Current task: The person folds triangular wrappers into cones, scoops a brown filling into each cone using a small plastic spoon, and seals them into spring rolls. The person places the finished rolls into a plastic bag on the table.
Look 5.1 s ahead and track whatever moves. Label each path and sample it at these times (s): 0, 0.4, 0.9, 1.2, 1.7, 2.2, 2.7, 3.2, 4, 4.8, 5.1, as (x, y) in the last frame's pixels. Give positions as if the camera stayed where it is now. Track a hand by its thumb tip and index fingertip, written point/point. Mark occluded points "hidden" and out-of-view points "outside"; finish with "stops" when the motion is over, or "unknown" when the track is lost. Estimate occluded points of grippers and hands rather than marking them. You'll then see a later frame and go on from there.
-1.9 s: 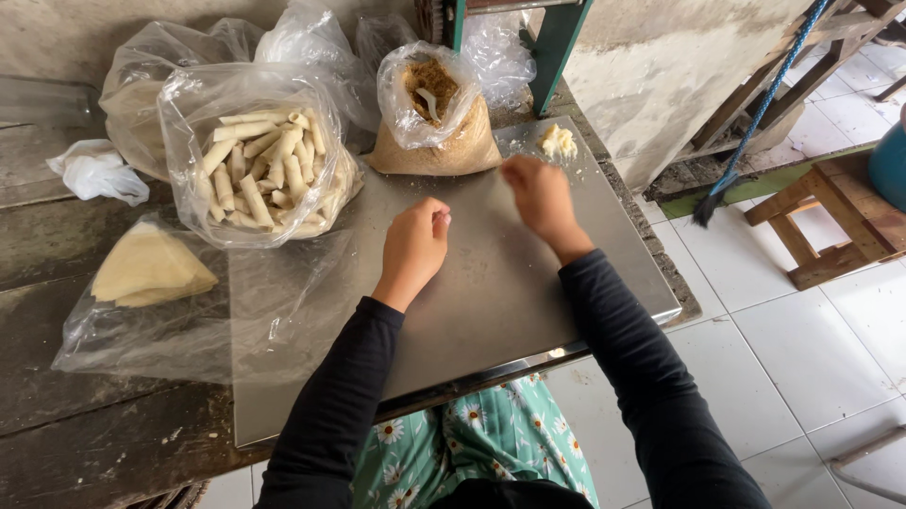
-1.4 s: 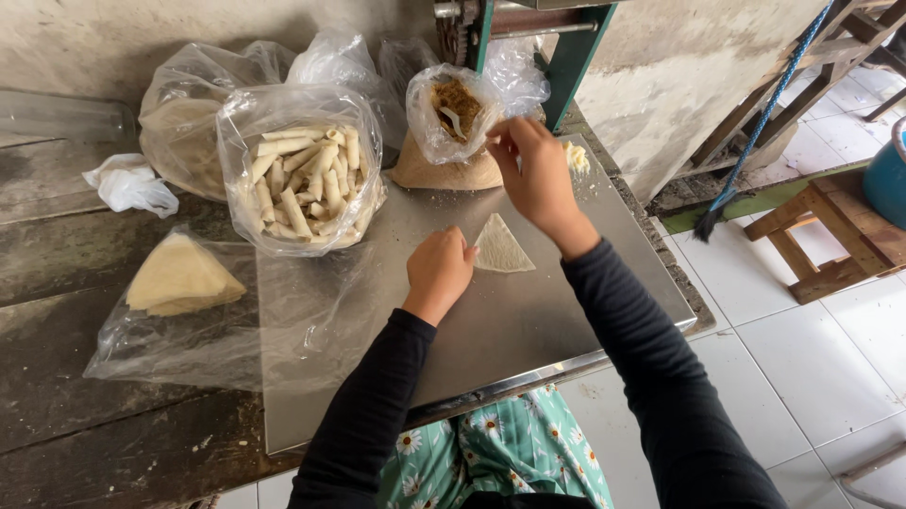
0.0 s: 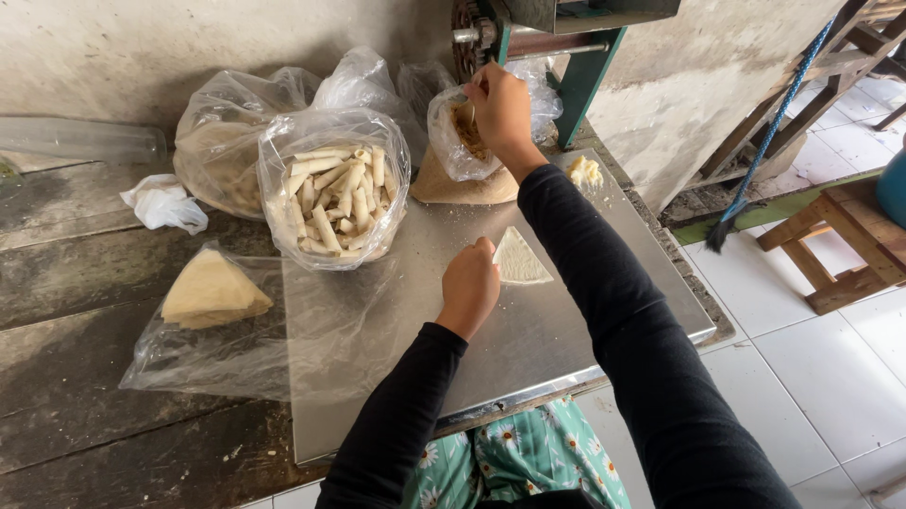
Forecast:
small plastic spoon: hidden (475, 122) (507, 111) (544, 155) (543, 259) (542, 279) (561, 191) (487, 155) stops
left hand: (496, 264)/(488, 253) (492, 263)/(490, 248) (490, 270)/(490, 255) (493, 273)/(493, 258) (492, 274)/(491, 257) (494, 273)/(491, 256) (504, 259)/(499, 257) (512, 269)/(503, 258) (513, 268)/(512, 258) (511, 283)/(509, 277) (514, 266)/(506, 263)
right hand: (467, 85)/(476, 88) (485, 91)/(482, 102) (548, 84)/(533, 91) (593, 132)/(575, 137) (564, 256)/(556, 254) (557, 314)/(548, 296) (606, 194)/(588, 190) (538, 212)/(542, 207) (531, 269)/(534, 258) (524, 292)/(521, 274) (525, 276)/(522, 269)

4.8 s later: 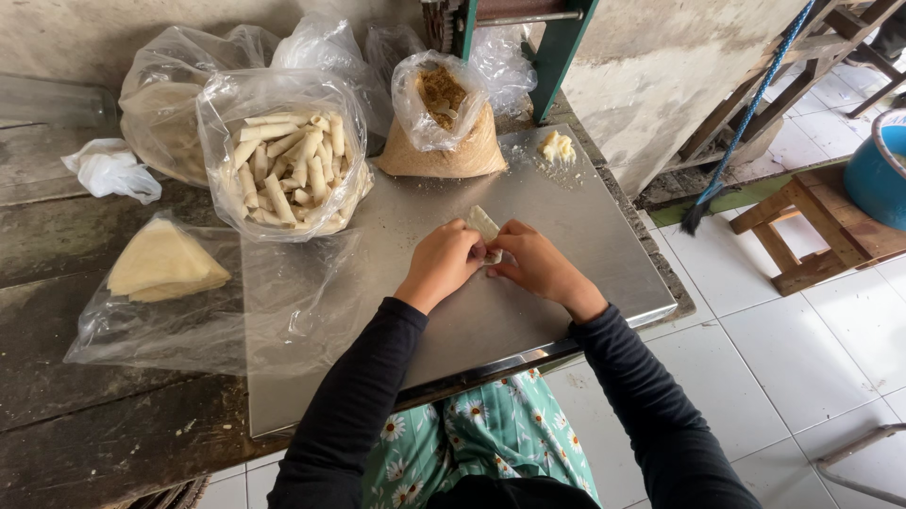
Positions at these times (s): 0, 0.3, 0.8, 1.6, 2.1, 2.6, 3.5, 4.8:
clear bag of spring rolls: (283, 158) (283, 158) (283, 158) (283, 158) (283, 158) (283, 158) (283, 158) (296, 114)
left hand: (478, 260)/(477, 254) (481, 244)/(474, 240) (475, 241)/(468, 237) (481, 245)/(466, 238) (472, 233)/(466, 239) (477, 243)/(472, 242) (456, 204)/(451, 186) outside
right hand: (491, 270)/(488, 251) (493, 253)/(490, 247) (487, 246)/(493, 236) (482, 244)/(495, 237) (487, 239)/(489, 234) (489, 241)/(490, 235) (472, 202)/(486, 195) outside/(287, 15)

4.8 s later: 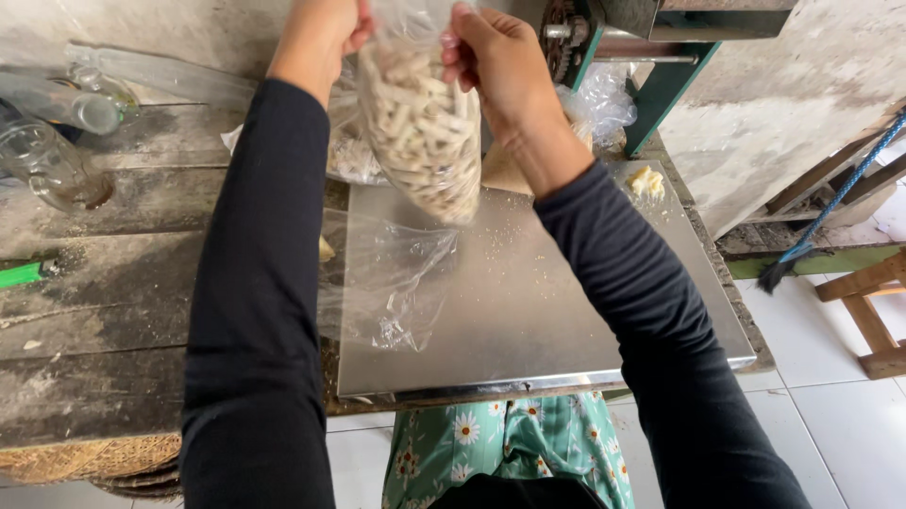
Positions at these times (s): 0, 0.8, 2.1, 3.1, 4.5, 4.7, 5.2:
clear bag of spring rolls: (420, 120) (420, 146) stops
flat clear bag of wrappers: (385, 280) (385, 280) (288, 255) (295, 294) stops
small stack of triangular wrappers: hidden hidden (262, 225) hidden (542, 226) (540, 226) (548, 249)
left hand: outside/(362, 2) (420, 252)/(373, 217) (283, 266)/(275, 227) (452, 260)/(468, 242) (532, 251)/(547, 227) (537, 249)/(544, 231) (539, 242)/(547, 243)
right hand: (462, 13)/(452, 42) (433, 203)/(429, 200) (285, 244)/(279, 234) (654, 222)/(629, 208) (561, 249)/(556, 230) (557, 237)/(552, 228) (627, 192)/(617, 187)

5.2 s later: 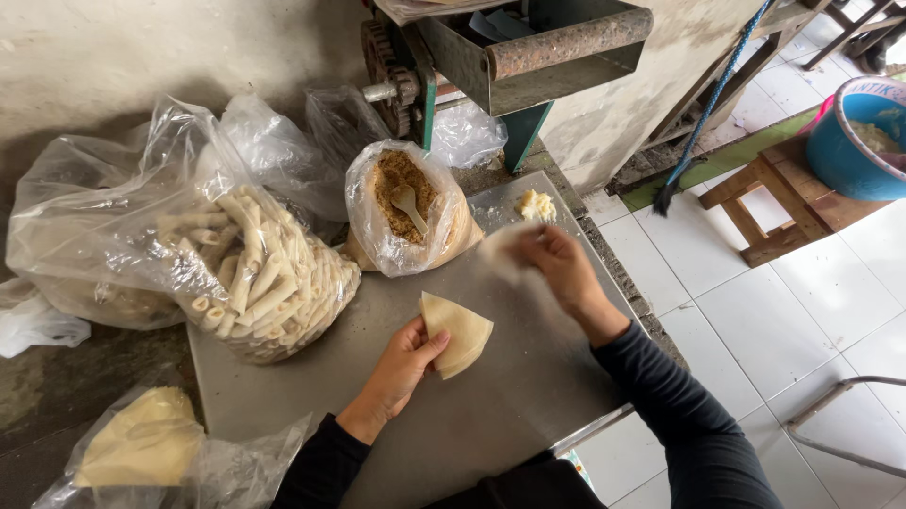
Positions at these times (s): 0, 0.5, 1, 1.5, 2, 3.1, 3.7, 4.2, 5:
triangular pastry wrapper: (503, 250) (497, 232) (487, 250) (487, 250) (487, 250) (487, 250) (487, 250) (487, 250) hidden
triangular pastry wrapper: hidden hidden hidden (450, 321) (451, 325) (507, 238) (511, 255) stops
left hand: (443, 331)/(454, 320) (433, 326)/(446, 316) (443, 346)/(455, 312) (450, 337)/(457, 317) (451, 335)/(456, 317) (454, 335)/(458, 324) (457, 353)/(461, 312) (451, 333)/(458, 313) (460, 340)/(468, 331)
right hand: (526, 241)/(515, 235) (508, 267)/(489, 247) (474, 336)/(462, 308) (463, 322)/(460, 321) (466, 322)/(461, 327) (515, 272)/(500, 256) (476, 347)/(463, 327) (464, 353)/(458, 337) (538, 242)/(526, 235)

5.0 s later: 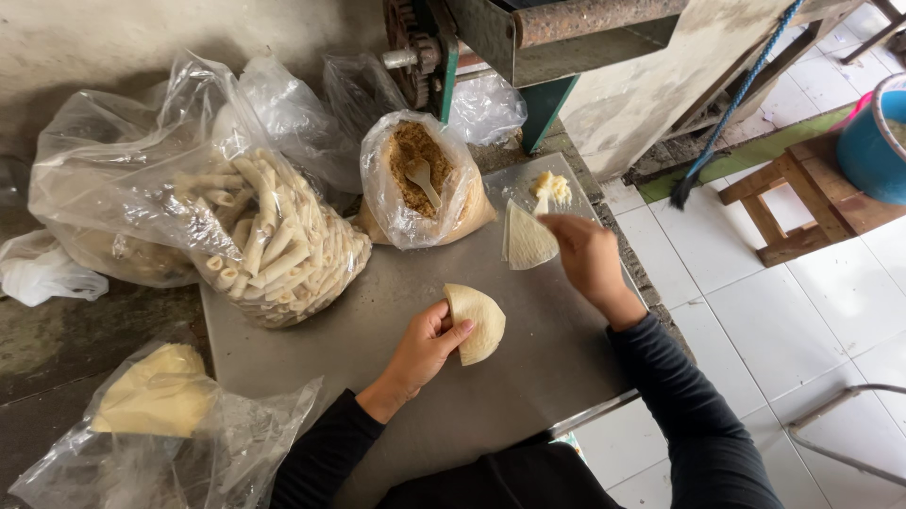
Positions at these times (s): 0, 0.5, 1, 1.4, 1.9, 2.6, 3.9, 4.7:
triangular pastry wrapper: (542, 206) (527, 228) (528, 245) (528, 245) (528, 245) hidden hidden hidden
triangular pastry wrapper: hidden hidden hidden hidden hidden hidden (502, 278) (536, 234)
right hand: (556, 227)/(544, 219) (541, 259)/(523, 241) (491, 342)/(479, 314) (484, 341)/(476, 326) (574, 219)/(560, 214) (542, 273)/(527, 255) (514, 271)/(507, 268) (551, 270)/(532, 256)

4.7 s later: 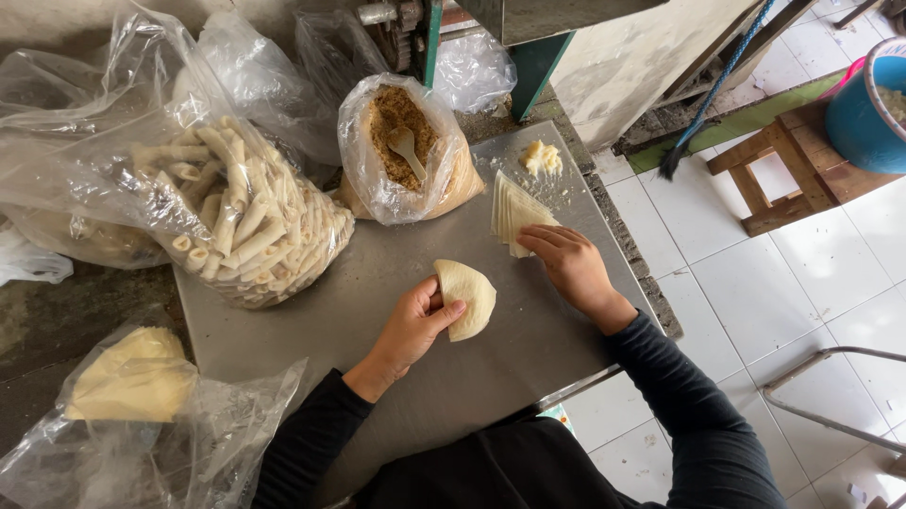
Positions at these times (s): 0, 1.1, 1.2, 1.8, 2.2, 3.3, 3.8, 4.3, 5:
triangular pastry wrapper: hidden hidden (451, 308) (542, 235) (532, 236) (520, 270) (520, 270) (520, 270) hidden
triangular pastry wrapper: hidden hidden hidden hidden hidden hidden (478, 317) (512, 254) (539, 236)
left hand: (462, 303)/(468, 286) (466, 319)/(464, 278) (463, 315)/(463, 279) (465, 305)/(468, 284) (463, 305)/(466, 284) (473, 333)/(472, 282) stops
right hand: (543, 250)/(523, 236) (469, 312)/(469, 304) (473, 296)/(474, 288) (561, 217)/(548, 208) (545, 245)/(528, 233) (480, 318)/(474, 307) (475, 324)/(469, 311) (545, 235)/(532, 233) (551, 260)/(534, 249)

